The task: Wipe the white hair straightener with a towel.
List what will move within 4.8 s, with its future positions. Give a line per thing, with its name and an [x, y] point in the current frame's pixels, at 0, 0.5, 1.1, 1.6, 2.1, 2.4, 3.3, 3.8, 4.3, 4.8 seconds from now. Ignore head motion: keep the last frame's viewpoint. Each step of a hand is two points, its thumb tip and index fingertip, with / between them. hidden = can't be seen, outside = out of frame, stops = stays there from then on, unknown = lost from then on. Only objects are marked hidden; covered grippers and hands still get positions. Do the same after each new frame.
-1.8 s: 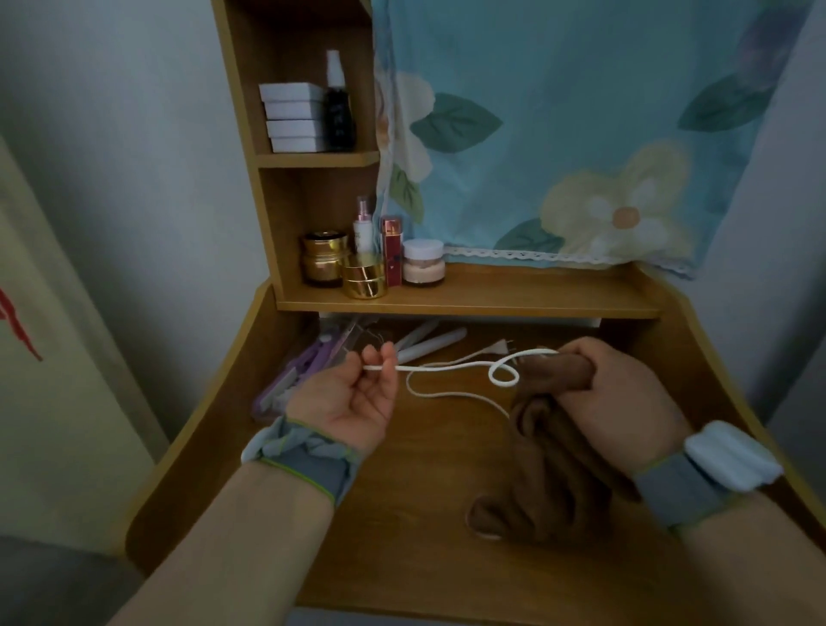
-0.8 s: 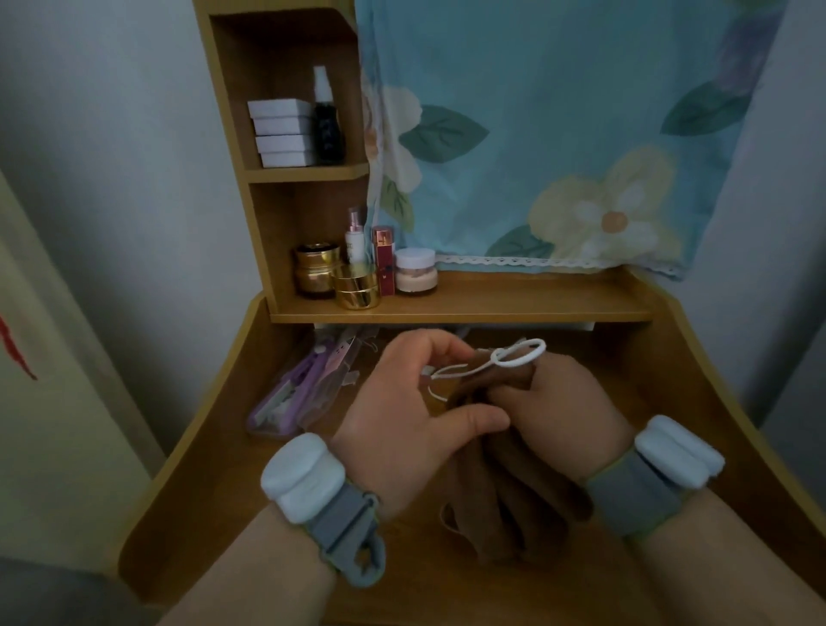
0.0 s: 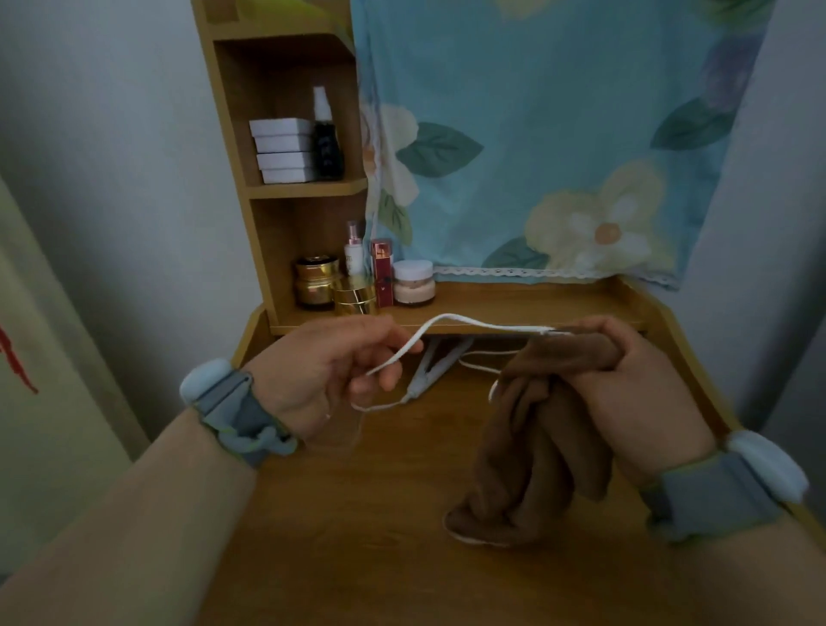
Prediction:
brown towel: [536, 445] [575, 512] [584, 441] [527, 436] [635, 423] [571, 420] [621, 398] [610, 392] [566, 410] [642, 400]
white hair straightener: [434, 364] [447, 355] [427, 384] [428, 395] [416, 388] [428, 380] stops
white power cord with plug: [445, 319] [472, 370] [539, 418] [505, 366] [483, 452] [512, 481] [471, 439] [457, 438] [287, 463] [466, 445]
left hand: [405, 330]/[423, 354] [440, 386]/[453, 407] [483, 437]/[487, 446] [492, 454]/[509, 459] [408, 450]/[417, 466] [507, 466]/[512, 448] [423, 442]/[427, 459] [418, 446]/[413, 456] [495, 449]/[501, 437] [417, 446]/[421, 457]
right hand: [539, 346]/[543, 331] [588, 430]/[576, 413] [638, 378]/[567, 368] [538, 395]/[518, 409] [647, 365]/[589, 370] [593, 366]/[554, 377] [656, 326]/[583, 347] [648, 336]/[580, 357] [595, 358]/[556, 351] [680, 336]/[616, 348]

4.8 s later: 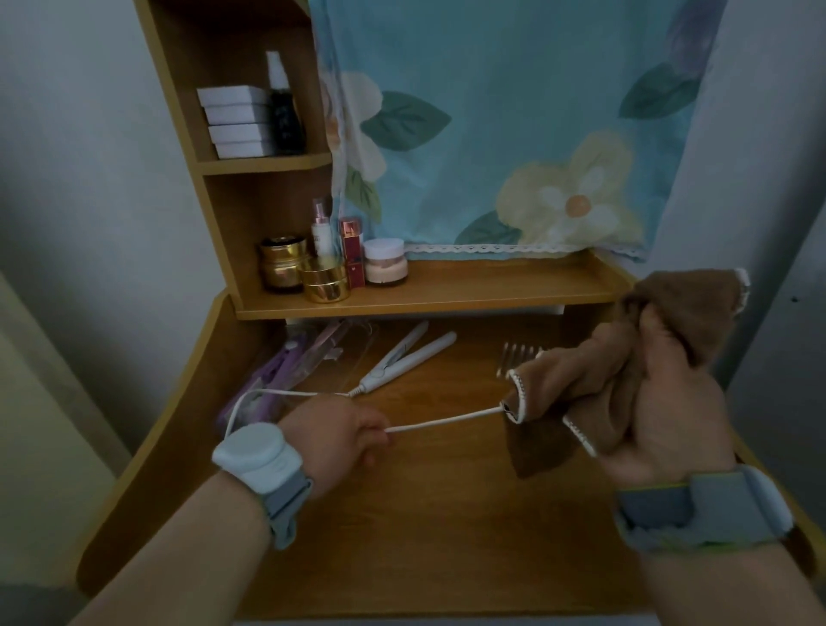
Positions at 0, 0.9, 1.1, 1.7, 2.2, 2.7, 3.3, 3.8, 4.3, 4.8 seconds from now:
brown towel: [609, 368] [570, 373] [568, 371] [580, 363] [557, 380] [546, 387] [523, 403] [510, 404] [500, 404] [491, 401]
white power cord with plug: [439, 421] [214, 451] [214, 450] [206, 473] [216, 440] [222, 438] [232, 440] [230, 442] [227, 446] [246, 446]
left hand: [392, 425]/[397, 436] [456, 413]/[451, 442] [423, 408]/[419, 428] [396, 409]/[397, 389] [456, 419]/[461, 388] [428, 414]/[432, 416] [428, 428]/[442, 418] [452, 446]/[453, 440] [460, 391]/[475, 402] [462, 423]/[473, 451]
right hand: [645, 303]/[584, 318] [607, 313]/[568, 323] [596, 309]/[552, 328] [616, 306]/[555, 320] [573, 330]/[549, 327] [538, 339]/[528, 337] [510, 398]/[519, 361] [484, 383]/[492, 359] [464, 400]/[480, 367] [471, 372]/[463, 350]

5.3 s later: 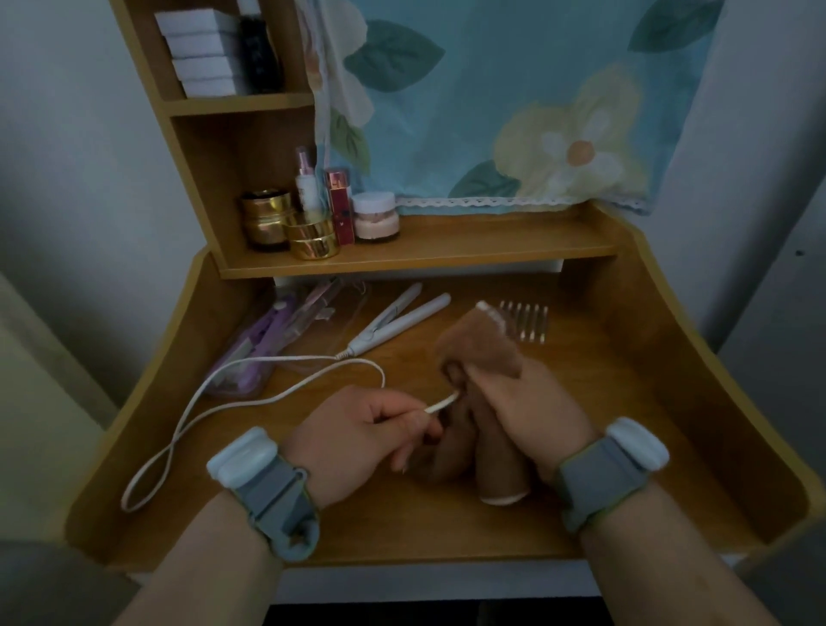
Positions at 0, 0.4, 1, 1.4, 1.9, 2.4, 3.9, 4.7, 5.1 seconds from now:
brown towel: [478, 400] [457, 405] [481, 414] [477, 417] [462, 415] [478, 424] [456, 437] [455, 431] [464, 443]
left hand: [428, 405]/[443, 429] [431, 418]/[449, 439] [430, 432]/[448, 443] [448, 406]/[454, 435] [436, 417]/[441, 443] [434, 408]/[438, 436] [417, 392]/[424, 409] [424, 381]/[430, 394] [443, 401]/[442, 405]
right hand: [460, 350]/[449, 359] [438, 367]/[433, 347] [455, 360]/[448, 364] [446, 370]/[459, 360] [435, 377]/[438, 356] [448, 411]/[447, 366] [430, 375]/[435, 364] [429, 342]/[451, 340] [443, 380]/[429, 361]

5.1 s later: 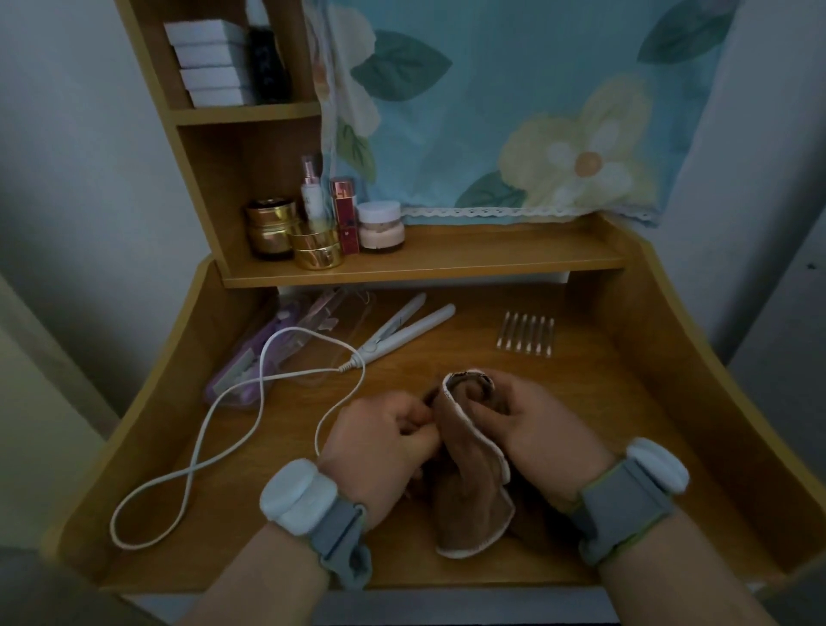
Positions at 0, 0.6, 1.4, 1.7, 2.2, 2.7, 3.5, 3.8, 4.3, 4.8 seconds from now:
brown towel: [469, 462] [455, 438] [448, 442] [459, 447] [440, 454] [445, 435] [488, 462] [496, 452] [506, 471] [498, 475]
left hand: [447, 418]/[446, 423] [447, 385]/[461, 385] [449, 422]/[463, 417] [439, 408]/[451, 413] [434, 422]/[457, 421] [429, 416]/[444, 422] [421, 386]/[431, 408] [429, 409]/[449, 417] [442, 427]/[439, 458] [435, 419]/[452, 431]
right hand: [448, 396]/[433, 377] [461, 367]/[440, 373] [454, 362]/[451, 398] [457, 379]/[443, 406] [440, 383]/[437, 381] [447, 374]/[449, 414] [481, 386]/[483, 372] [482, 355]/[475, 350] [461, 408]/[443, 404] [452, 414]/[441, 406]

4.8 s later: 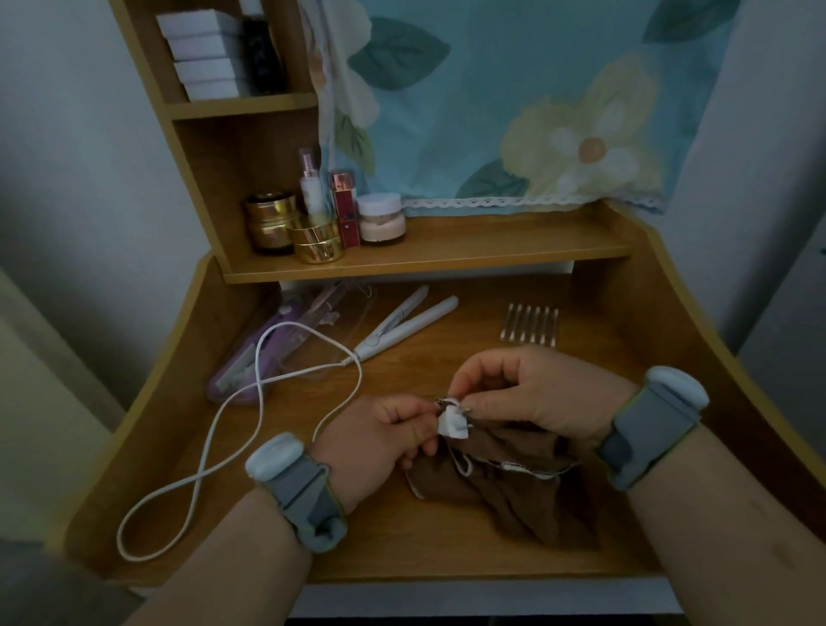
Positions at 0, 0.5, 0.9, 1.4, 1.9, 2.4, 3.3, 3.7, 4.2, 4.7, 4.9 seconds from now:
brown towel: [501, 467] [467, 465] [459, 462] [452, 466] [459, 457] [458, 464] [462, 467] [456, 462] [453, 467] [456, 458] [448, 461]
left hand: [437, 412]/[454, 424] [420, 385]/[438, 393] [424, 384]/[438, 393] [417, 387]/[429, 393] [417, 383]/[427, 383] [421, 393]/[428, 397] [422, 388]/[432, 415] [428, 386]/[448, 403] [422, 386]/[440, 403] [408, 377]/[420, 402] [413, 379]/[429, 398]
right hand: [453, 407]/[442, 399] [433, 392]/[437, 372] [438, 379]/[438, 369] [438, 388]/[428, 373] [439, 363]/[442, 365] [435, 379]/[429, 363] [427, 391]/[422, 363] [436, 372]/[422, 364] [426, 380]/[423, 366] [437, 367]/[431, 355] [424, 364]/[410, 358]

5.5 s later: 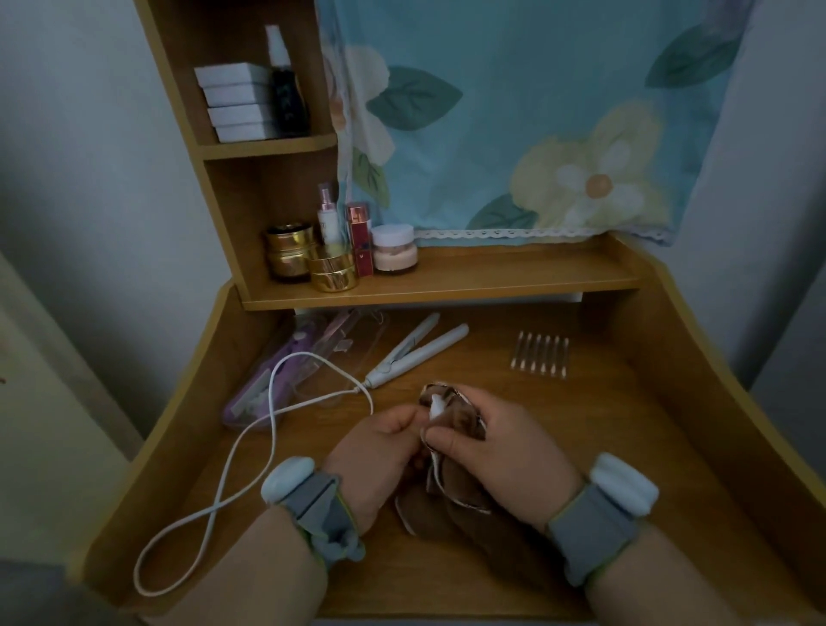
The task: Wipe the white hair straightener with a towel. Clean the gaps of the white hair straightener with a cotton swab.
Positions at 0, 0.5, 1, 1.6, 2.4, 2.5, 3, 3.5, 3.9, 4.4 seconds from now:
brown towel: [465, 497] [449, 497] [452, 503] [483, 435] [559, 406] stops
white power cord with plug: [272, 448] [271, 449] [273, 451] [270, 428] [360, 472] [366, 469] [388, 469] [398, 467] [418, 461] [386, 462]
left hand: [437, 415]/[452, 438] [418, 410]/[436, 422] [419, 410]/[433, 420] [395, 407]/[401, 387] [354, 376]/[365, 353] [353, 382]/[361, 357] [336, 383]/[351, 349] [310, 383]/[306, 362] [423, 464]/[453, 421] [379, 363]/[387, 342]
right hand: [417, 423]/[420, 371] [421, 414]/[445, 423] [445, 432]/[426, 392] [481, 428]/[460, 367] [435, 444]/[409, 433] [445, 441]/[421, 433] [471, 433]/[452, 436] [463, 434]/[443, 434] [441, 439]/[411, 417] [439, 384]/[407, 349]

